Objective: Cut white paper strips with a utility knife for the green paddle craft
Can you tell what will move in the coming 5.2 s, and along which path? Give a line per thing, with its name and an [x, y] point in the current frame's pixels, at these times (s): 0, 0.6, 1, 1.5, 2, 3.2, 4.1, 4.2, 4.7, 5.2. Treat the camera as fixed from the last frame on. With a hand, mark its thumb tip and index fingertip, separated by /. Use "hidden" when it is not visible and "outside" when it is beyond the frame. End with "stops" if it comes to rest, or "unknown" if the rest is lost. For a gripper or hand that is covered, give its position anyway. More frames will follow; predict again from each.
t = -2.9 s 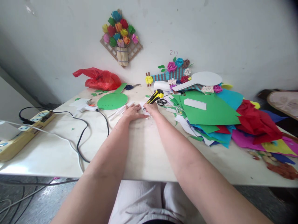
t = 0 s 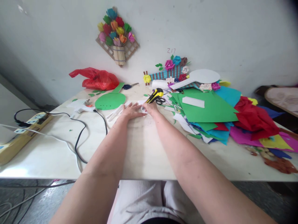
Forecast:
left hand: [145, 114]/[142, 106] [139, 110]/[141, 104] [138, 110]/[146, 107] [140, 111]/[145, 107] [140, 110]/[145, 107] [140, 110]/[144, 108] [143, 115]/[146, 109] [143, 115]/[146, 110] [142, 115]/[145, 110] [142, 111]/[145, 109]

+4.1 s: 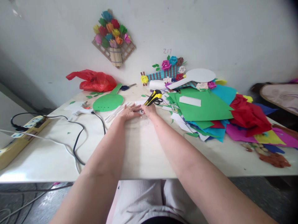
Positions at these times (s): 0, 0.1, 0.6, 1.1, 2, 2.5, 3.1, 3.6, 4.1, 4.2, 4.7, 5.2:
yellow and black utility knife: [153, 98] [153, 98] [153, 97] [153, 97] [153, 95] [164, 96] [154, 108] [160, 115] stops
small white paper sheet: [142, 106] [142, 106] [142, 106] [142, 106] [142, 106] [142, 106] [142, 106] [142, 106] [144, 104] [144, 103] [148, 104] [148, 104]
bunch of white paper strips: [113, 114] [113, 114] [113, 114] [113, 114] [113, 114] [113, 114] [113, 114] [113, 114] [113, 114] [113, 114] [117, 110] [122, 114]
left hand: [141, 115]/[144, 109] [141, 115]/[143, 110] [140, 115]/[143, 110] [140, 112]/[143, 110] [140, 112]/[143, 109] [142, 115]/[142, 109] [140, 114]/[138, 108] [134, 111]/[132, 106] [130, 110]/[130, 102] [134, 108]/[132, 99] [120, 110]/[114, 107] [122, 113]/[123, 111]
right hand: [142, 107]/[141, 108] [141, 107]/[142, 108] [142, 108]/[142, 109] [142, 108]/[143, 109] [142, 109]/[143, 110] [153, 101]/[151, 102] [157, 105]/[155, 104] unknown

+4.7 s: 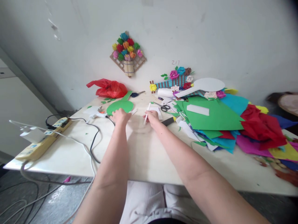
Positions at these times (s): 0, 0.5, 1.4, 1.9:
bunch of white paper strips: [128, 115] [132, 119] [144, 111] [145, 113]
left hand: [131, 115]/[126, 112] [132, 118]/[133, 116] [147, 115]/[144, 114] [145, 111]/[145, 114]

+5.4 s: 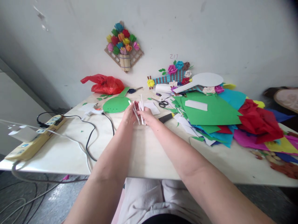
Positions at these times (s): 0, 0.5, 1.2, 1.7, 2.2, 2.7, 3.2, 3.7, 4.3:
bunch of white paper strips: [141, 110] [145, 105] [138, 105] [145, 103] [144, 106] [143, 106] [142, 106] [142, 105] [148, 105]
left hand: [134, 102]/[135, 102] [132, 102]/[135, 103] [132, 100]/[136, 99] [142, 104]/[143, 103] [140, 105]/[141, 105] [140, 104]/[139, 105] [140, 104]/[139, 106] [138, 103]/[138, 105] [139, 105]/[138, 106]
right hand: [135, 112]/[138, 110] [142, 103]/[142, 103] [135, 111]/[137, 110] [140, 107]/[141, 107] [139, 109]/[140, 108] stops

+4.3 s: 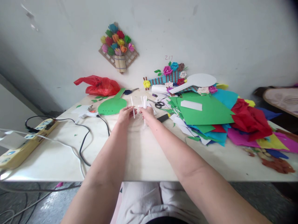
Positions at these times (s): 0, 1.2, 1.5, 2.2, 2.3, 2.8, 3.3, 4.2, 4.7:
bunch of white paper strips: [144, 106] [138, 109] [134, 107] [133, 106] [133, 106] [135, 105] [131, 102] [124, 100] [123, 108]
left hand: [135, 106]/[134, 108] [138, 104]/[139, 108] [138, 104]/[138, 106] [137, 104]/[138, 106] [137, 105]/[138, 106] [139, 105]/[139, 108] [137, 100]/[134, 105] [128, 100]/[128, 103] [123, 113]/[123, 111]
right hand: [139, 108]/[140, 109] [129, 108]/[132, 109] [130, 113]/[131, 110] [132, 110]/[132, 111] [132, 111]/[132, 111] [134, 111]/[134, 112] [132, 110]/[134, 112] [138, 103]/[134, 108] [142, 117]/[136, 115]

